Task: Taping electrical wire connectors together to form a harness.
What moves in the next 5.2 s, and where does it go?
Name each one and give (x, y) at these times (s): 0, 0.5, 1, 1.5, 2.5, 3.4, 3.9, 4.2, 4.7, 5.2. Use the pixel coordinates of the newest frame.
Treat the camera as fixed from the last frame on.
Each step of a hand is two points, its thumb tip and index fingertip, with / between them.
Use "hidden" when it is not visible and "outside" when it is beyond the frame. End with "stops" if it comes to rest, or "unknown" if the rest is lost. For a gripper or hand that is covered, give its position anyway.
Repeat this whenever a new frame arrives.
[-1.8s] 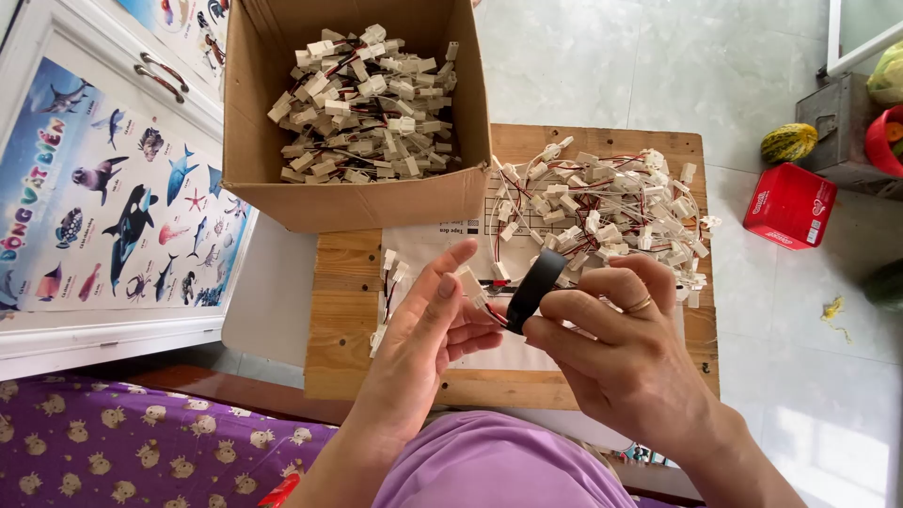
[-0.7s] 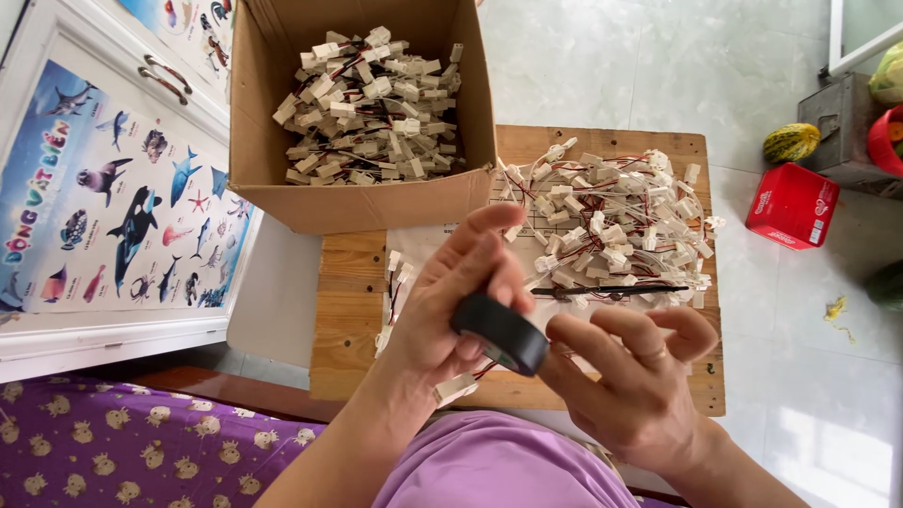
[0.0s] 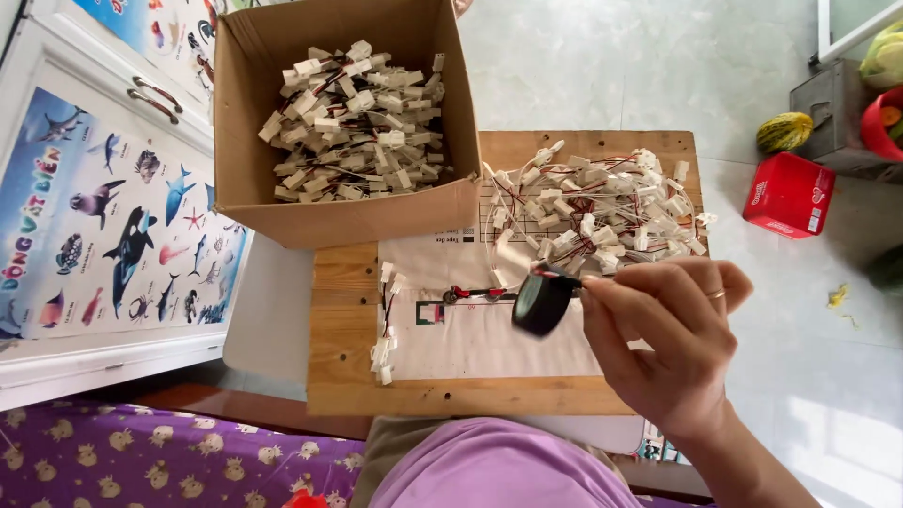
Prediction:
black electrical tape roll: (540, 302) (526, 333) (525, 329) (506, 316) (485, 411) (435, 297) (347, 293) (352, 280) (369, 310) (438, 348)
wire harness with white connectors: (564, 281) (541, 303) (515, 339) (509, 329) (493, 395) (484, 344) hidden hidden hidden (352, 326)
wire harness with white connectors: hidden hidden hidden hidden hidden hidden (611, 169) (622, 170) (456, 298) (463, 300)
right hand: (584, 296)/(588, 294) (568, 316)/(572, 311) (536, 365)/(534, 346) (534, 342)/(531, 330) (511, 368)/(515, 358) (470, 344)/(457, 331) (592, 174)/(593, 167) (610, 186)/(601, 168) (463, 304)/(456, 306) (483, 317)/(481, 311)

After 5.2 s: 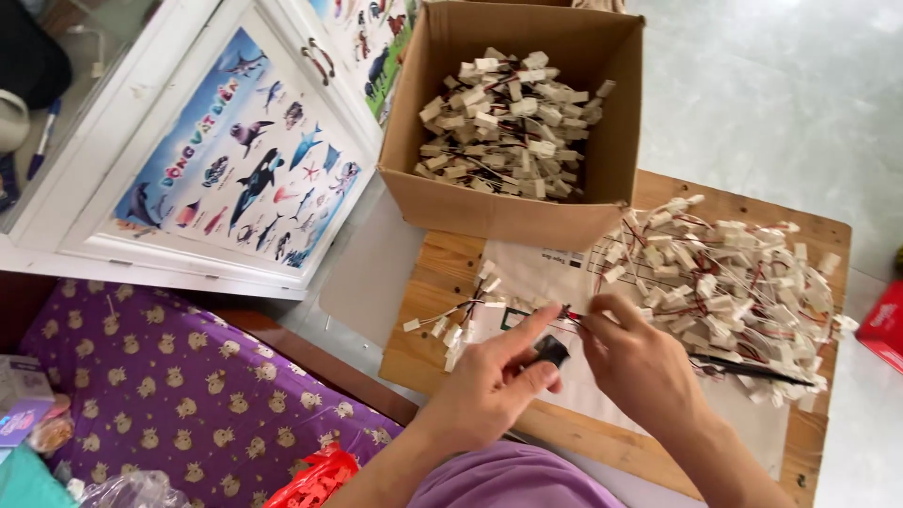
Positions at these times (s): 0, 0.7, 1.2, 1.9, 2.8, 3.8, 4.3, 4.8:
black electrical tape roll: (550, 353) (570, 341) (568, 332) (614, 298) (615, 357) (580, 335) (562, 324) (564, 300)
wire harness with white connectors: (570, 316) (580, 317) (584, 313) (599, 320) (598, 358) (628, 355) (602, 367) (591, 351)
left hand: (549, 365)/(559, 319) (574, 338)/(521, 263) (582, 313)/(534, 245) (566, 313)/(596, 337) (560, 290)/(593, 298) (605, 365)/(617, 350) (573, 332)/(573, 307) (592, 320)/(579, 280)
right hand: (587, 339)/(584, 332) (596, 340)/(590, 328) (597, 337)/(585, 325) (623, 343)/(613, 338) (610, 367)/(595, 365) (630, 357)/(634, 343) (616, 365)/(611, 342) (583, 363)/(566, 362)

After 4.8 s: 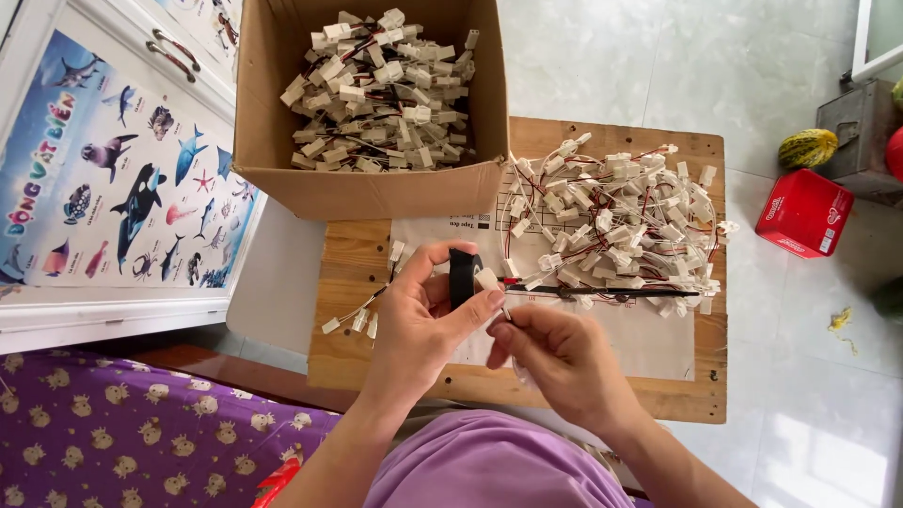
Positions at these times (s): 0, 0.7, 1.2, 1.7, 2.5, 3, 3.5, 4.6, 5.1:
black electrical tape roll: (464, 279) (358, 256) (373, 260) (487, 306) (490, 311) (499, 300) (512, 316) (514, 312) (488, 354)
wire harness with white connectors: hidden (537, 176) (465, 272) (494, 278) (495, 284) (496, 322) (509, 336) (508, 326) (514, 324)
left hand: (493, 295)/(476, 256) (396, 258)/(352, 229) (379, 266)/(381, 236) (489, 307)/(426, 243) (485, 313)/(417, 249) (437, 280)/(493, 291) (513, 358)/(502, 287) (507, 352)/(483, 282) (507, 343)/(504, 312)
right hand: (502, 336)/(487, 338) (533, 177)/(533, 181) (473, 277)/(474, 276) (508, 296)/(500, 287) (511, 293)/(509, 284) (516, 333)/(507, 327) (534, 338)/(530, 352) (533, 342)/(524, 351) (513, 330)/(510, 313)

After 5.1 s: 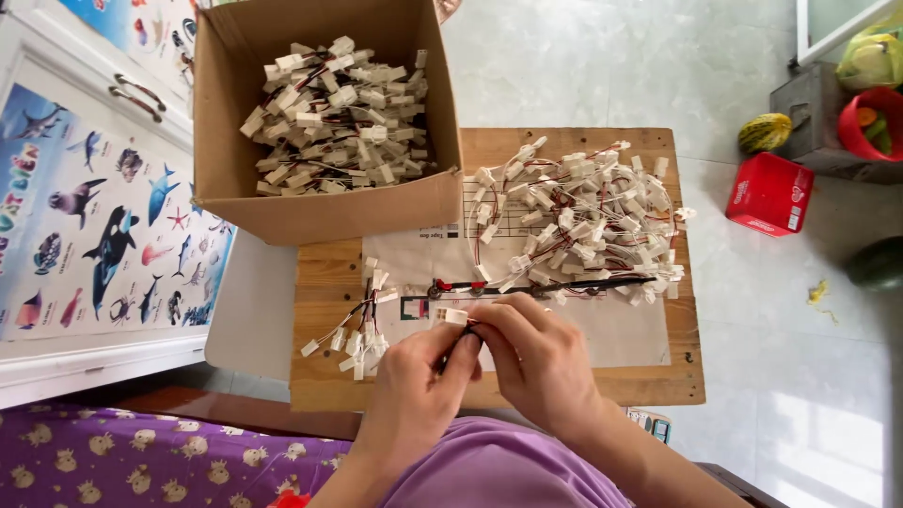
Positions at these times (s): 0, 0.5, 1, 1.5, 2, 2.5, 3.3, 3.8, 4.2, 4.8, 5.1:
black electrical tape roll: (460, 356) (466, 387) (417, 305) (376, 299) (324, 280) (316, 278) (456, 322) (462, 317) (456, 308) (462, 290) (485, 292)
wire harness with white connectors: (483, 325) (479, 345) (475, 339) (424, 330) hidden hidden hidden hidden hidden hidden hidden
wire harness with white connectors: hidden hidden hidden hidden (500, 197) (484, 268) (463, 294) (467, 293) (464, 293) (466, 303) (472, 329)
left hand: (477, 343)/(472, 314) (459, 348)/(472, 351) (443, 314)/(428, 281) (407, 310)/(387, 277) (357, 281)/(318, 264) (340, 278)/(325, 259) (459, 320)/(394, 261) (461, 309)/(400, 252) (462, 287)/(406, 238) (462, 329)/(456, 327) (458, 315)/(461, 297)
right hand: (482, 330)/(477, 314) (487, 347)/(479, 337) (471, 345)/(463, 348) (434, 323)/(417, 319) (515, 221)/(500, 224) (477, 271)/(466, 262) (479, 302)/(473, 294) (486, 304)/(475, 296) (481, 306)/(475, 305) (488, 311)/(483, 310) (499, 340)/(495, 346)

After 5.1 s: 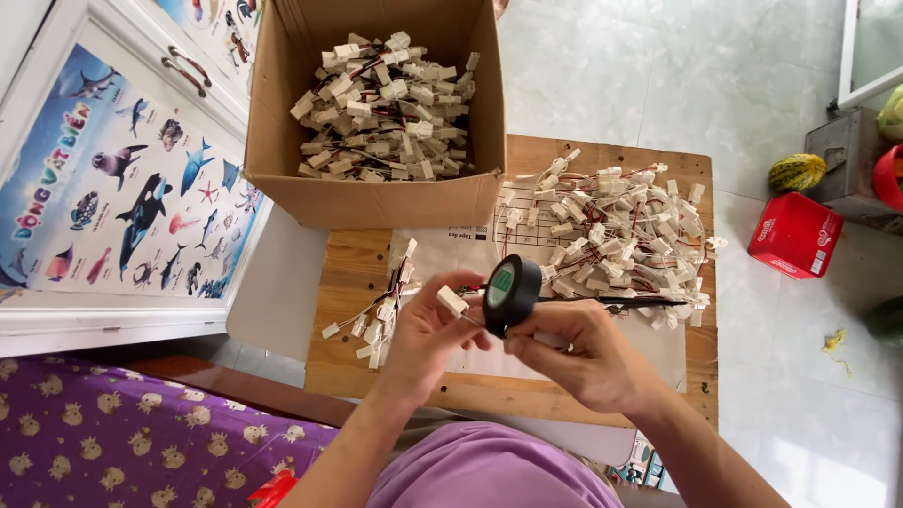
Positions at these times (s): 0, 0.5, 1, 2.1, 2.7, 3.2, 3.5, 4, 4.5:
black electrical tape roll: (511, 295) (506, 323) (488, 375) (474, 414) (449, 302) (366, 255) (349, 255) (375, 260) (478, 317)
wire harness with white connectors: (494, 330) (504, 321) (494, 352) (483, 377) (488, 344) hidden hidden hidden hidden
wire harness with white connectors: hidden hidden hidden hidden hidden hidden (537, 239) (471, 279) (488, 290)
left hand: (481, 315)/(484, 298) (499, 343)/(504, 277) (445, 292)/(476, 261) (479, 378)/(492, 376) (480, 319)/(463, 283) (402, 270)/(371, 240) (380, 256)/(358, 235) (392, 270)/(386, 245) (480, 315)/(424, 248)
right hand: (520, 344)/(515, 349) (527, 334)/(520, 340) (515, 358)/(512, 363) (491, 391)/(479, 361) (483, 360)/(474, 364) (526, 246)/(490, 250) (527, 248)/(518, 242) (469, 287)/(466, 282) (500, 299)/(501, 293)

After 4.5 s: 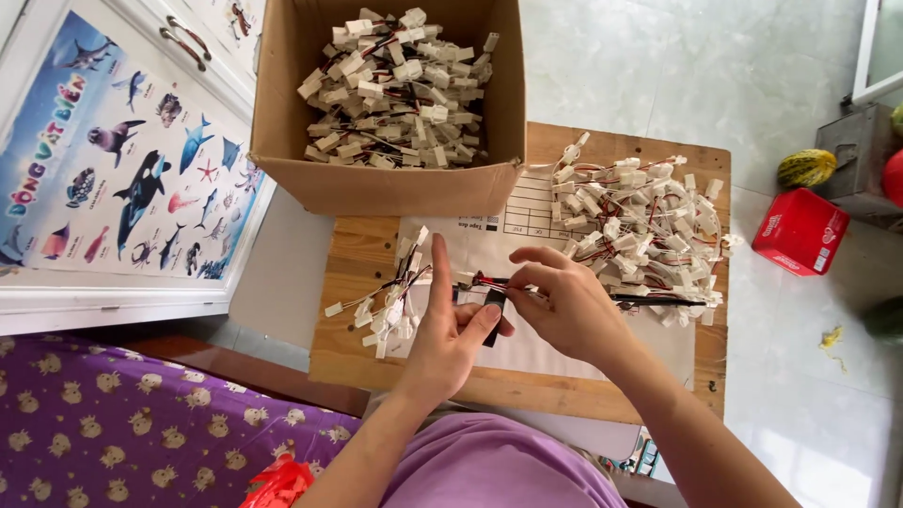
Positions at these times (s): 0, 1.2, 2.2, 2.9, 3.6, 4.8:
black electrical tape roll: (492, 316) (503, 290) (515, 311) (499, 351) (485, 303) (374, 242)
wire harness with white connectors: (502, 288) (499, 312) (506, 336) (514, 328) (520, 336) (423, 328)
left hand: (495, 314)/(438, 243) (498, 329)/(491, 327) (472, 309)/(491, 297) (512, 349)/(519, 306) (488, 307)/(484, 282) (418, 256)/(376, 228)
right hand: (514, 298)/(515, 291) (530, 317)/(528, 314) (533, 345)/(521, 341) (516, 341)/(512, 317) (531, 317)/(513, 325) (577, 190)/(576, 180)

